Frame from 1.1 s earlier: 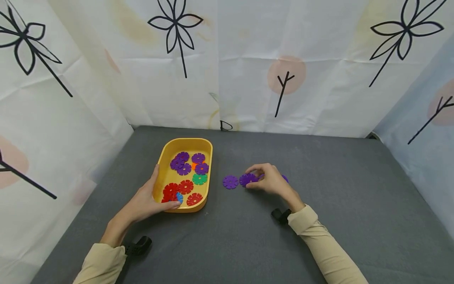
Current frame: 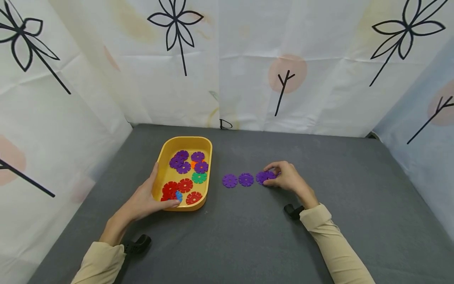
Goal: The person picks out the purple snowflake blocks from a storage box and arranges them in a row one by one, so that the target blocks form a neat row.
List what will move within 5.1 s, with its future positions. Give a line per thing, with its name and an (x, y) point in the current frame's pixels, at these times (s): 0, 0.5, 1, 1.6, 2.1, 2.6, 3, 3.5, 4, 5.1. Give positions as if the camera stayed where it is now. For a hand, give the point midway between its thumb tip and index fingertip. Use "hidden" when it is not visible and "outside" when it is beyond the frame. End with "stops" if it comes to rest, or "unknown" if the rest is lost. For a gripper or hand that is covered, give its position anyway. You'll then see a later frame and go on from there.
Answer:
purple snowflake block: (269, 176) (282, 176) (286, 176) (293, 180) stops
purple snowflake block: (175, 162) (175, 162) (175, 162) (175, 162) (175, 162) (175, 162) (175, 162) (178, 171) (180, 174) (181, 173)
right hand: (264, 178) (276, 176) (281, 178) (291, 178) (259, 167) (184, 166) (175, 173) (176, 177) (177, 181) (178, 175)

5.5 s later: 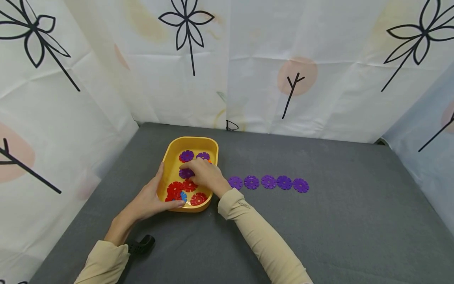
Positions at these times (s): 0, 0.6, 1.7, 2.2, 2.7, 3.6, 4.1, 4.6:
purple snowflake block: (186, 173) (187, 171) (281, 179) (313, 182) (317, 184) stops
right hand: (183, 175) (179, 174) (276, 181) (307, 185) (313, 186) (210, 173) (179, 174) (180, 181)

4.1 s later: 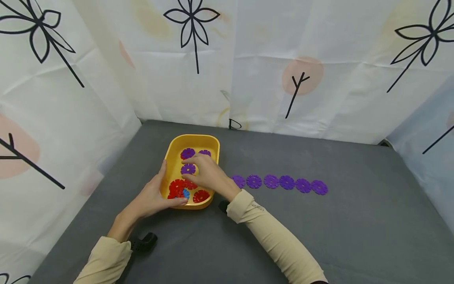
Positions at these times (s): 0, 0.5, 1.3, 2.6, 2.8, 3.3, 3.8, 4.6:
purple snowflake block: (188, 170) (187, 169) (187, 178) (189, 174) (189, 174) (189, 174) (185, 169) (232, 179)
right hand: (181, 172) (182, 179) (185, 180) (184, 174) (184, 175) (184, 175) (180, 171) (229, 180)

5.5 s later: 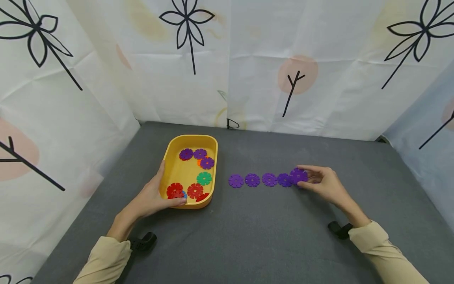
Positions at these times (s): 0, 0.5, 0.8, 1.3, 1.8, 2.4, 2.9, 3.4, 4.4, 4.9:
purple snowflake block: (299, 176) (309, 175) (324, 176) (338, 186) (334, 185) stops
purple snowflake block: (207, 163) (207, 163) (207, 163) (207, 163) (207, 163) (207, 163) (207, 163) (207, 163) (195, 167) (189, 169)
right hand: (297, 176) (308, 176) (322, 176) (338, 185) (333, 186) (317, 176) (267, 162) (220, 158) (189, 173) (185, 177)

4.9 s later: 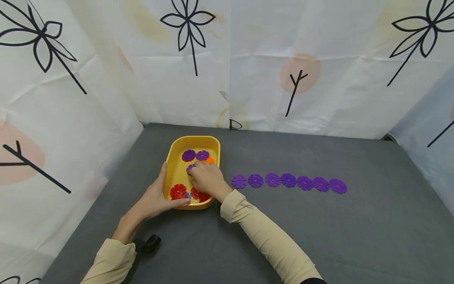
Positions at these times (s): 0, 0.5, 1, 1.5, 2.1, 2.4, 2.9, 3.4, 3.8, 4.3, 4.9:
purple snowflake block: (192, 170) (191, 173) (191, 178) (190, 179) (190, 180) (190, 180) (188, 175) (241, 178) (301, 180) (352, 184) (354, 187)
right hand: (188, 178) (191, 180) (188, 182) (186, 181) (186, 183) (187, 182) (182, 176) (237, 178) (299, 180) (351, 182) (352, 183)

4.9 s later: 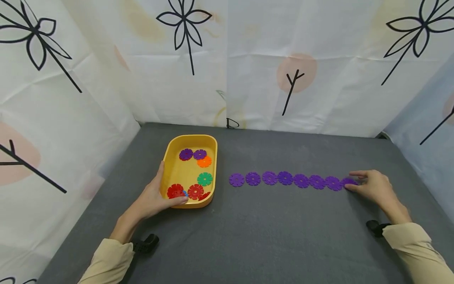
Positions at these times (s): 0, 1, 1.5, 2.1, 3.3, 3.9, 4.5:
purple snowflake block: (200, 155) (200, 155) (197, 152) (195, 160) (196, 159) (196, 160) (253, 158)
right hand: (347, 180) (201, 154) (196, 160) (192, 165) (190, 160) (189, 160) (247, 159)

